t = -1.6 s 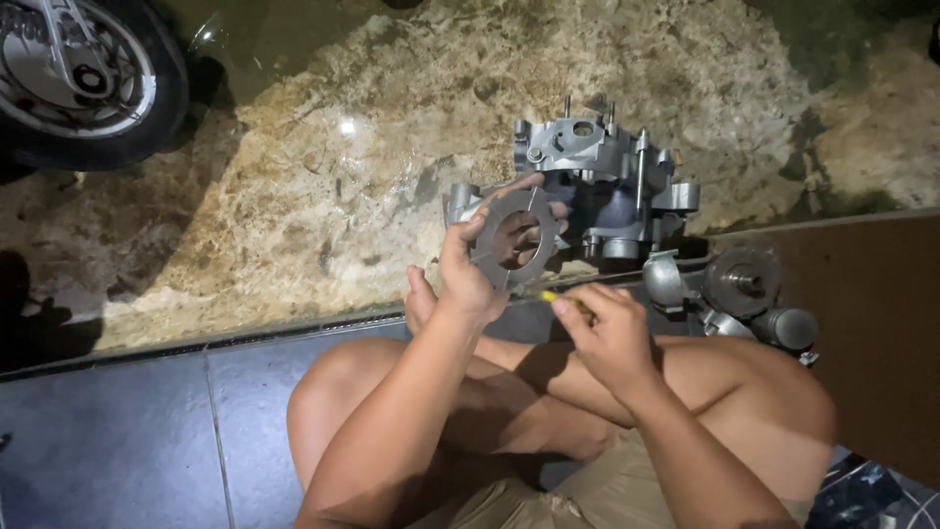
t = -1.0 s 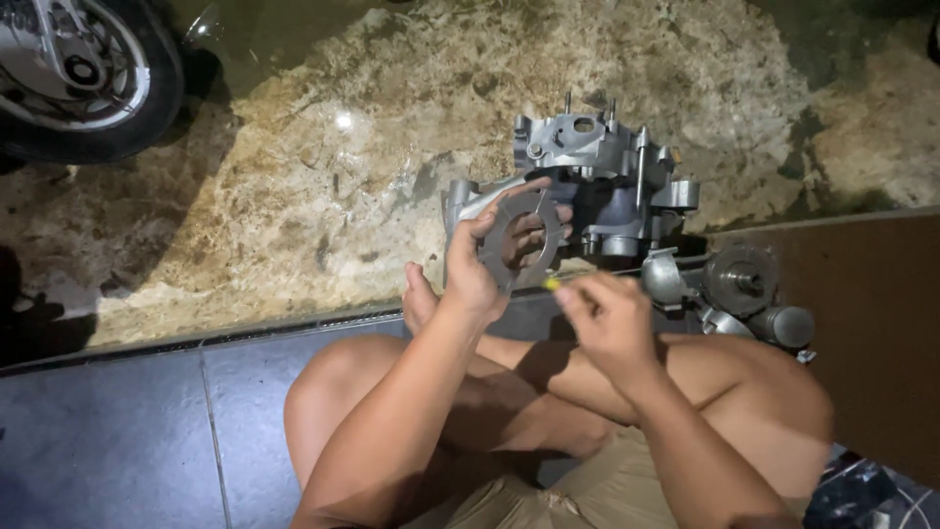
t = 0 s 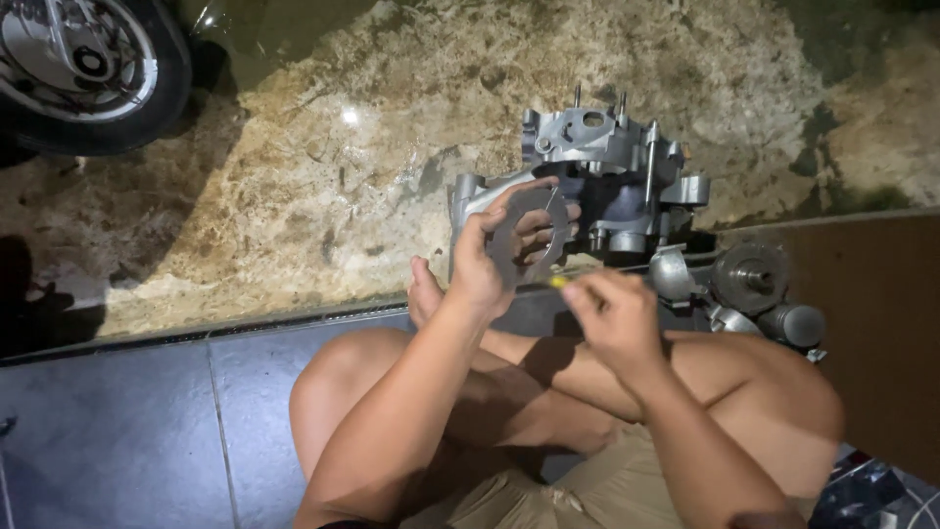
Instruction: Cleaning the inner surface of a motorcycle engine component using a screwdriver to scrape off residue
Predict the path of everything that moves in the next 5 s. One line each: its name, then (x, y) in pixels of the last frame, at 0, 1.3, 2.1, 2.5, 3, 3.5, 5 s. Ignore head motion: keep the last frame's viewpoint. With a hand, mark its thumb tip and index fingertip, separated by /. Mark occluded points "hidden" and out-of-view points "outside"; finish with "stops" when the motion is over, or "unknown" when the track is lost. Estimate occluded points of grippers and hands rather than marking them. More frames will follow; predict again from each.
thin yellow scraping blade: (566, 284) (587, 264) (573, 287) (571, 280) (572, 283) (598, 262) (589, 265)
left hand: (500, 214)/(551, 172) (507, 193)/(551, 174) (502, 185)/(561, 210) (499, 180)/(563, 205) (504, 185)/(550, 192) (498, 183)/(554, 184) (496, 208)/(544, 165)
right hand: (563, 283)/(565, 295) (590, 262)/(585, 275) (569, 286)/(569, 294) (575, 281)/(575, 292) (572, 285)/(572, 293) (598, 262)/(592, 273) (592, 264)/(590, 277)

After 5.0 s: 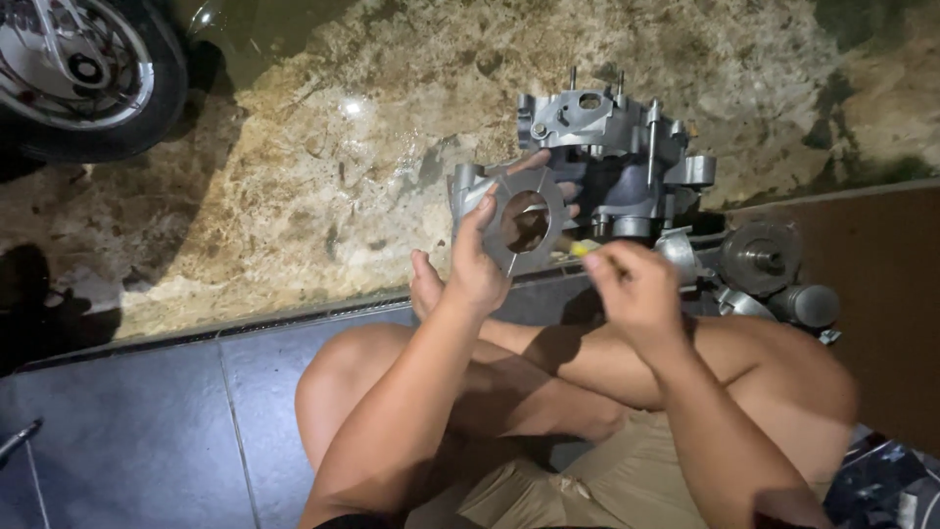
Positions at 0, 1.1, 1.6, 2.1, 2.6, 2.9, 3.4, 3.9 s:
thin yellow scraping blade: (587, 254) (566, 280) (596, 249) (591, 256) (578, 274) (577, 271) (595, 241) (580, 261)
left hand: (489, 199)/(538, 153) (501, 190)/(547, 151) (490, 197)/(551, 160) (494, 193)/(564, 165) (496, 199)/(548, 157) (503, 198)/(553, 158) (503, 195)/(557, 155) (497, 193)/(548, 153)
right hand: (591, 254)/(589, 266) (561, 280)/(567, 286) (595, 252)/(595, 261) (594, 255)/(589, 268) (576, 271)/(571, 284) (576, 269)/(570, 286) (601, 241)/(593, 260) (580, 260)/(576, 273)

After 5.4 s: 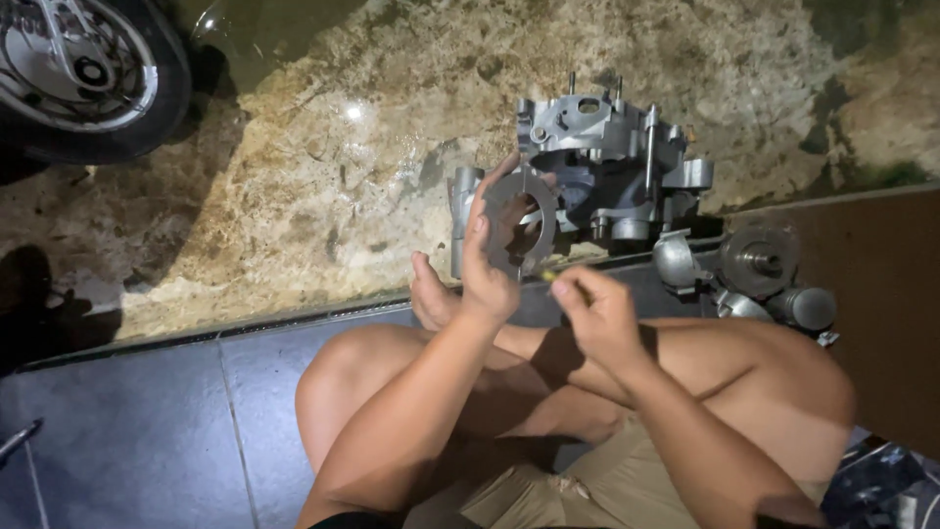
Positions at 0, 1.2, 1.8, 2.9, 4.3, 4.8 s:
thin yellow scraping blade: (557, 279) (556, 278) (562, 274) (564, 275) (573, 267) (598, 236)
left hand: (475, 217)/(505, 155) (480, 216)/(514, 156) (480, 207)/(518, 156) (488, 193)/(533, 159) (490, 197)/(541, 162) (497, 171)/(567, 180)
right hand: (557, 279)/(552, 293) (556, 275)/(552, 291) (561, 274)/(563, 283) (559, 273)/(562, 286) (573, 269)/(575, 279) (601, 243)/(596, 257)

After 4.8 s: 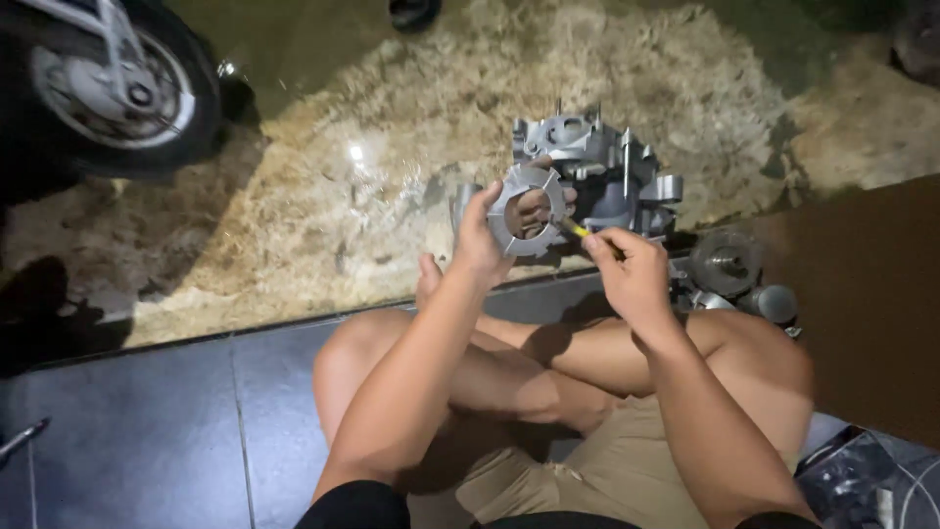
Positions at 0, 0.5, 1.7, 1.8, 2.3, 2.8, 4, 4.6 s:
grey metal clutch plate ring: (526, 212) (529, 302) (459, 392) (445, 400) (448, 338) (479, 261) (423, 246) (429, 241)
thin yellow scraping blade: (586, 235) (574, 308) (524, 426) (516, 438) (496, 390) (512, 306) (480, 289) (495, 269)
left hand: (494, 172)/(555, 180) (512, 268)/(539, 260) (425, 399)/(442, 353) (413, 407)/(418, 344) (420, 341)/(429, 320) (449, 267)/(452, 220) (372, 253)/(415, 183) (377, 246)/(418, 188)
right hand: (589, 241)/(585, 254) (567, 309)/(576, 298) (455, 290)/(442, 296) (449, 328)/(433, 324) outside (526, 325)/(512, 293) (497, 311)/(482, 291) (500, 297)/(491, 278)

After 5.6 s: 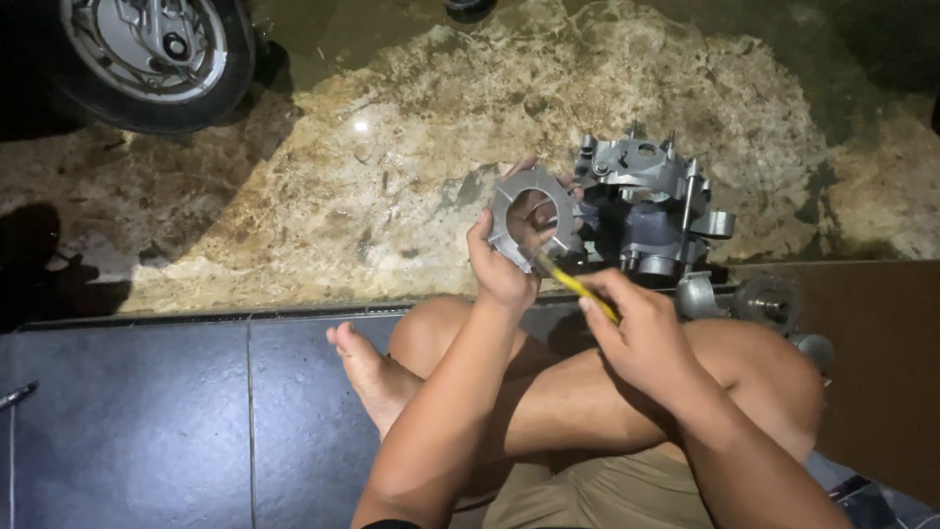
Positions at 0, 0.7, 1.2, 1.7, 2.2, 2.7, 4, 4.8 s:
thin yellow scraping blade: (576, 287) (600, 262) (589, 270) (569, 275) (590, 269) (602, 248) (586, 279) (574, 277)
left hand: (483, 209)/(535, 163) (483, 202)/(538, 154) (482, 204)/(543, 161) (474, 193)/(542, 160) (476, 189)/(552, 164) (480, 191)/(555, 169) (483, 189)/(549, 185) (482, 197)/(549, 161)
right hand: (588, 298)/(580, 283) (599, 283)/(591, 266) (588, 290)/(583, 275) (587, 293)/(582, 278) (603, 283)/(597, 269) (610, 276)/(602, 262) (594, 290)/(588, 276) (592, 293)/(586, 279)

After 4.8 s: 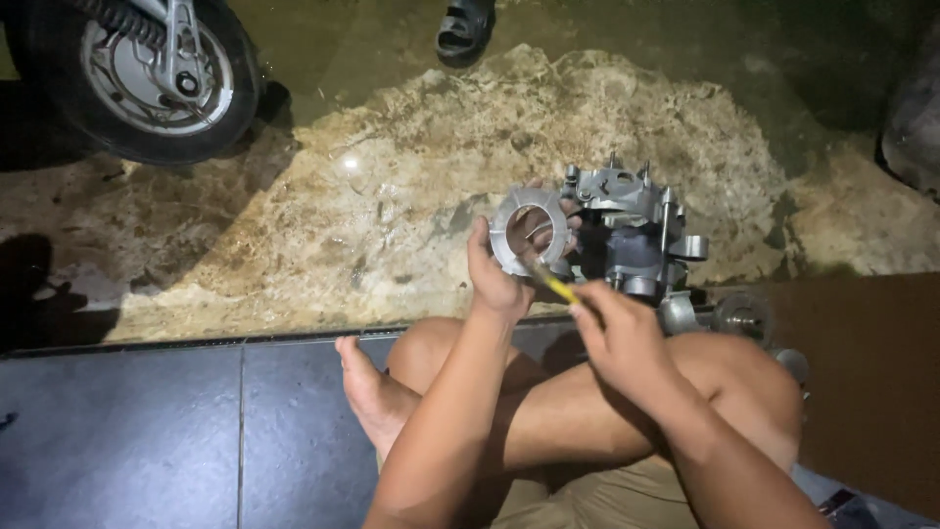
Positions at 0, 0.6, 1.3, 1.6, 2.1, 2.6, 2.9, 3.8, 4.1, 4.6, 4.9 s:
thin yellow scraping blade: (564, 291) (560, 296) (568, 290) (559, 298) (574, 283) (578, 278) (584, 278) (570, 295) (564, 296) (585, 280) (576, 293)
left hand: (479, 216)/(539, 185) (483, 236)/(519, 184) (481, 236)/(515, 189) (476, 233)/(513, 187) (478, 232)/(516, 188) (475, 234)/(525, 187) (479, 233)/(526, 187) (476, 218)/(531, 181) (472, 216)/(540, 191) (486, 206)/(537, 199) (488, 217)/(535, 202)

